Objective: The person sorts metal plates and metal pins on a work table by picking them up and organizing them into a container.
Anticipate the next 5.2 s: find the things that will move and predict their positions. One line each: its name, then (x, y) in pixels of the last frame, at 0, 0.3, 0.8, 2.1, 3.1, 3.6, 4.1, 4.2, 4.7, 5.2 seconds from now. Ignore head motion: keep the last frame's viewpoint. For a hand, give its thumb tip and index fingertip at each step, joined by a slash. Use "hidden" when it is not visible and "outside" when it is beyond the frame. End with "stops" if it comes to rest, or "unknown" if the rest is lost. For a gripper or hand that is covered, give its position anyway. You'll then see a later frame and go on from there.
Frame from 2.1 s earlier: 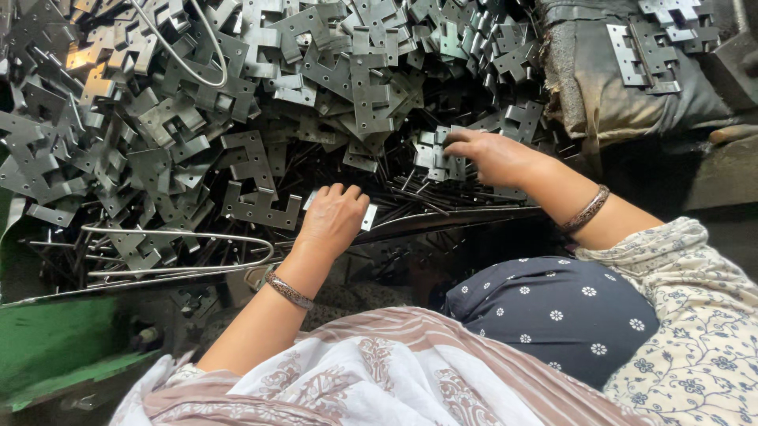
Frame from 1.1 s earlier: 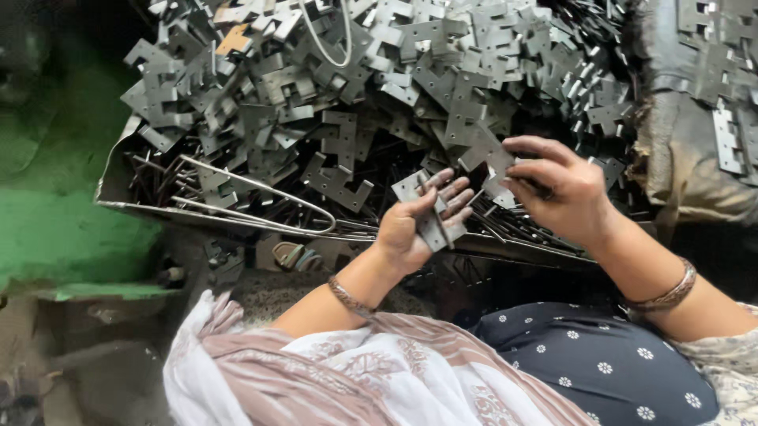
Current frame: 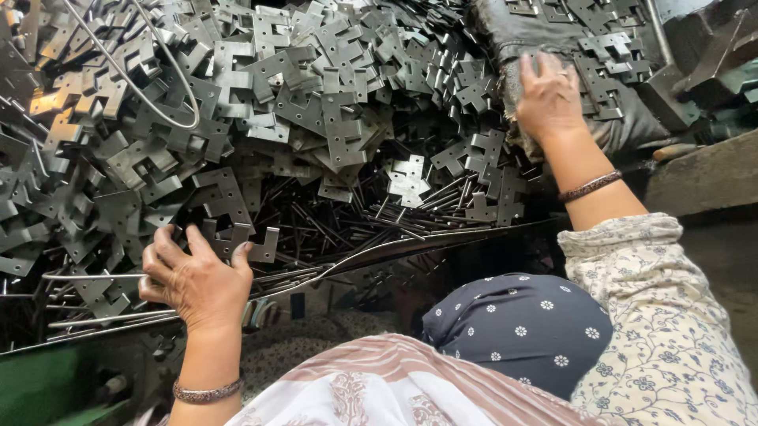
small steel hinge leaf: (482, 111) (540, 81) (540, 81) (540, 81) hidden hidden hidden hidden hidden hidden
notched steel hinge plate: (240, 243) (251, 243) (194, 222) (295, 236) (320, 253) (520, 47) (544, 41) (548, 45) (539, 90) (539, 90)
small steel hinge leaf: (451, 156) hidden hidden (418, 169) (335, 247) (510, 55) hidden hidden hidden hidden
notched steel hinge plate: (221, 195) (221, 195) (221, 195) (221, 195) (221, 195) (294, 235) (289, 236) (289, 233) (286, 235) (283, 243)
left hand: (250, 246)/(199, 240) (259, 245)/(228, 236) (217, 212)/(209, 190) (298, 241)/(288, 228) (297, 230)/(316, 216) (301, 251)/(288, 210) (293, 253)/(282, 215) (292, 252)/(282, 215) (292, 250)/(284, 219) (292, 246)/(285, 220)
right hand: (518, 86)/(525, 53) (395, 217)/(387, 157) (409, 230)/(390, 163) (423, 176)/(419, 156) (343, 266)/(309, 226) (518, 76)/(515, 47) (537, 62)/(541, 39) (536, 62)/(534, 49) (602, 105)/(596, 90) (478, 160)/(471, 146)

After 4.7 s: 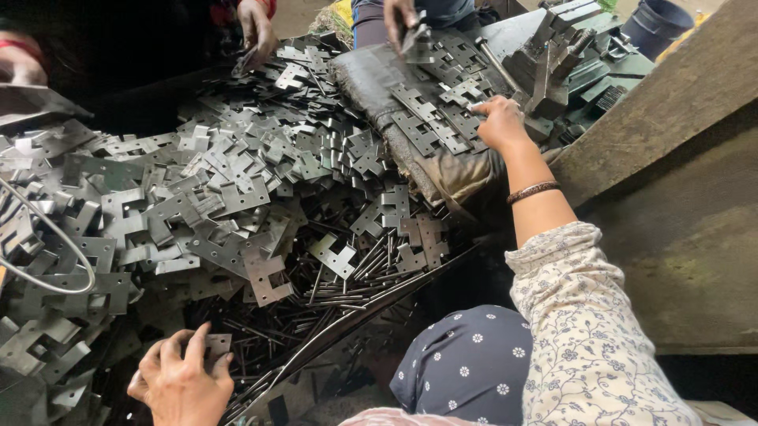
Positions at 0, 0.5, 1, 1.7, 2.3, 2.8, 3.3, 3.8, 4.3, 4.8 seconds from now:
notched steel hinge plate: (214, 348) (212, 358) (213, 356) (209, 368) (205, 371) (208, 365) (196, 380) (206, 369) stops
shiny assembled hinge: (464, 97) (464, 97) (464, 97) (467, 98) (499, 77) (493, 83) (472, 87) (472, 116) (466, 134) (462, 135)
left hand: (227, 359)/(209, 330) (226, 355)/(209, 332) (226, 356)/(209, 332) (220, 363)/(202, 344) (217, 363)/(199, 343) (220, 365)/(201, 343) (211, 372)/(191, 354) (219, 368)/(201, 348) stops
right hand: (483, 122)/(473, 110) (381, 212)/(369, 202) (428, 141)/(423, 132) (467, 110)/(477, 106) (514, 96)/(516, 89) (514, 82)/(512, 80) (490, 81)/(489, 79) (495, 112)/(497, 109) (488, 130)/(489, 127) (481, 131)/(482, 128)

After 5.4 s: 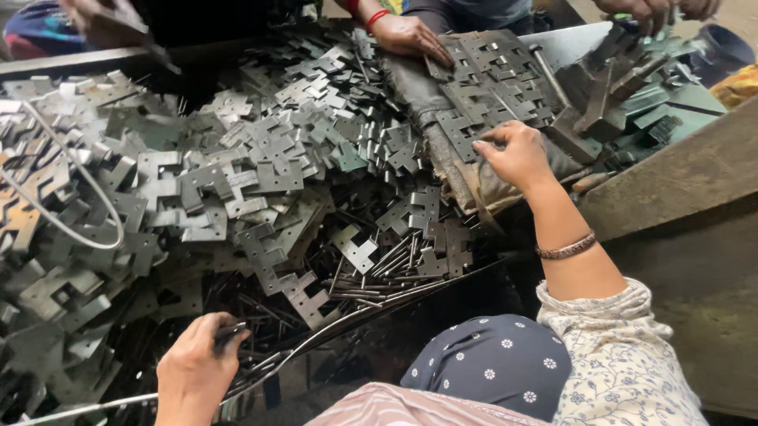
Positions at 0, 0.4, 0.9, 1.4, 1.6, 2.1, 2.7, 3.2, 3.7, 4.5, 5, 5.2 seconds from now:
notched steel hinge plate: (227, 335) (186, 317) (111, 355) (254, 323) (212, 339) (203, 345) (278, 299) (332, 235) (475, 115) hidden hidden hidden
shiny steel hinge leaf: (354, 247) (354, 247) (362, 237) (363, 220) (370, 222) (361, 234) (286, 291) (340, 230) hidden hidden hidden hidden
notched steel hinge plate: hidden hidden hidden hidden hidden hidden hidden hidden (133, 296) (117, 314) (250, 326) (278, 335)
left hand: (241, 331)/(227, 318) (152, 326)/(132, 326) (175, 346)/(159, 328) (255, 347)/(244, 333) (220, 356)/(203, 341) (197, 318)/(194, 306) (261, 316)/(276, 291) (142, 311)/(103, 294) (170, 308)/(150, 306) outside/(83, 302) (248, 331)/(254, 315) (270, 336)/(273, 338)
right hand: (475, 145)/(483, 138) (370, 240)/(364, 221) (373, 256)/(362, 211) (372, 237)/(360, 213) (378, 216)/(369, 206) (364, 227)/(348, 201) (313, 301)/(279, 268) (352, 238)/(336, 218) (478, 129)/(469, 87) (326, 258)/(320, 238) (331, 229)/(331, 212) (335, 182)/(336, 165)

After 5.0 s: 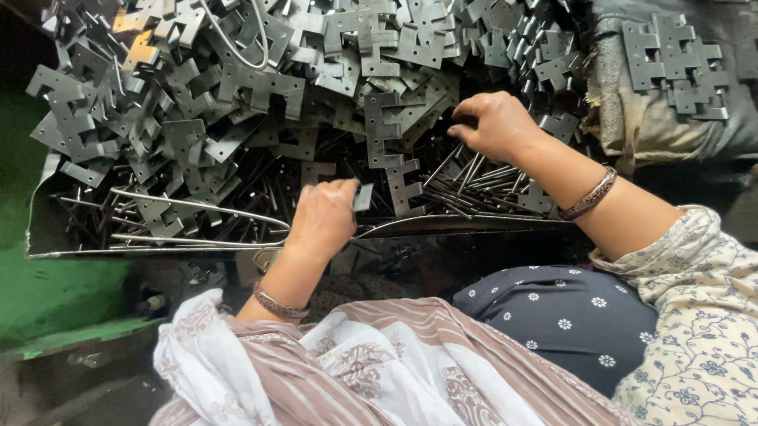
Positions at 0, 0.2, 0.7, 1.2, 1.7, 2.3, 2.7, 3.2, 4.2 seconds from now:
notched steel hinge plate: (349, 198) (368, 218) (374, 214) (373, 217) (326, 181) (358, 200) (402, 178) (542, 102) (745, 47)
small steel hinge leaf: hidden hidden hidden hidden (516, 114) (449, 159) (400, 187) (490, 122) hidden
notched steel hinge plate: (315, 175) (315, 175) (315, 175) (315, 175) (315, 175) (315, 175) (315, 175) (315, 175) (329, 142)
left hand: (346, 202)/(355, 190) (358, 216)/(359, 219) (360, 217)/(362, 216) (361, 214)/(368, 211) (328, 167)/(335, 165) (366, 172)/(382, 162) (365, 167)/(398, 162) (400, 158)/(370, 116) (324, 162)/(310, 126)
right hand: (450, 134)/(455, 117) (474, 84)/(482, 65) (478, 84)/(480, 35) (484, 97)/(493, 84) (528, 86)/(511, 94) (455, 152)/(438, 132) (409, 212)/(395, 151) (510, 129)/(493, 103) (741, 56)/(747, 39)

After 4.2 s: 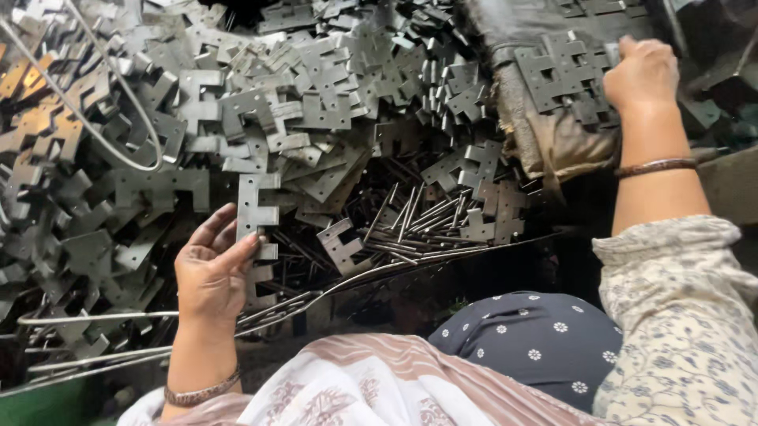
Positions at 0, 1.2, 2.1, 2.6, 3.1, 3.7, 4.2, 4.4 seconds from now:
notched steel hinge plate: (616, 59) (555, 121) (555, 121) (555, 121) hidden hidden hidden hidden
notched steel hinge plate: (256, 215) (309, 239) (201, 253) (303, 252) (338, 206) (572, 30) hidden hidden
small steel hinge leaf: hidden (402, 185) (394, 179) (299, 228) (349, 205) (578, 30) hidden hidden
notched steel hinge plate: hidden hidden hidden (236, 276) (248, 264) (258, 253) (258, 261) (265, 266)
left hand: (250, 241)/(230, 206) (297, 242)/(298, 236) (174, 235)/(183, 230) (241, 246)/(278, 220) (302, 267)/(272, 230) (270, 278)/(239, 238) (272, 280)/(234, 235) (267, 269)/(251, 243)
right hand: (617, 62)/(619, 47) (417, 180)/(409, 165) (414, 185)/(403, 170) (331, 242)/(316, 224) (372, 212)/(355, 188) (580, 57)/(584, 22) (600, 58)/(591, 50) (577, 55)/(576, 46)

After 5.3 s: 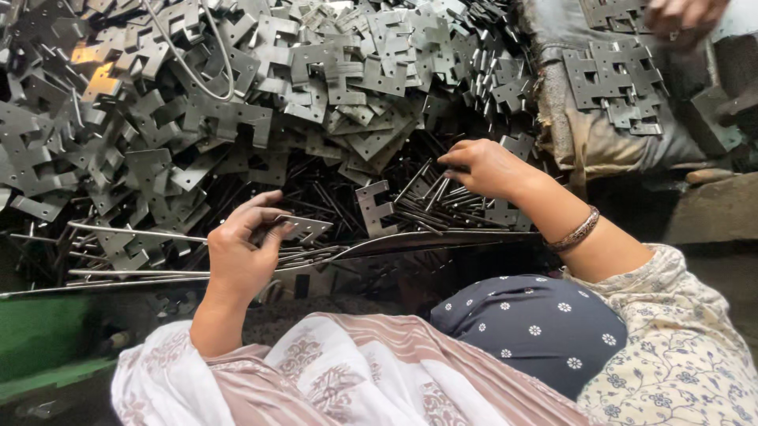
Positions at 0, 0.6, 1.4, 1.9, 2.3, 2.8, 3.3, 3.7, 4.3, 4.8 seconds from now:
notched steel hinge plate: (296, 228) (248, 217) (317, 236) (262, 208) (355, 228) (357, 200) (574, 59) (660, 53) hidden hidden
small steel hinge leaf: hidden hidden (463, 148) (448, 157) (367, 197) (365, 201) (580, 62) hidden hidden hidden
notched steel hinge plate: (375, 209) (375, 209) (375, 209) (375, 209) (375, 209) (375, 209) (375, 209) (377, 206) (345, 208) (396, 203)
small steel hinge leaf: hidden hidden hidden hidden (518, 159) (518, 159) (518, 159) (518, 159) (512, 158) (490, 143)
left hand: (285, 225)/(285, 212) (237, 184)/(245, 160) (312, 237)/(316, 235) (246, 179)/(259, 176) (320, 191)/(370, 185) (318, 193)/(351, 176) (390, 224)/(367, 167) (383, 224)/(367, 177) (349, 197)/(350, 178) (383, 211)/(394, 196)
right hand: (445, 175)/(440, 162) (428, 189)/(430, 171) (477, 125)/(479, 122) (454, 157)/(446, 145) (413, 230)/(399, 228) (381, 240)/(361, 191) (579, 77)/(587, 43) (658, 79)/(673, 43) (525, 185)/(515, 169) (502, 138)/(504, 128)

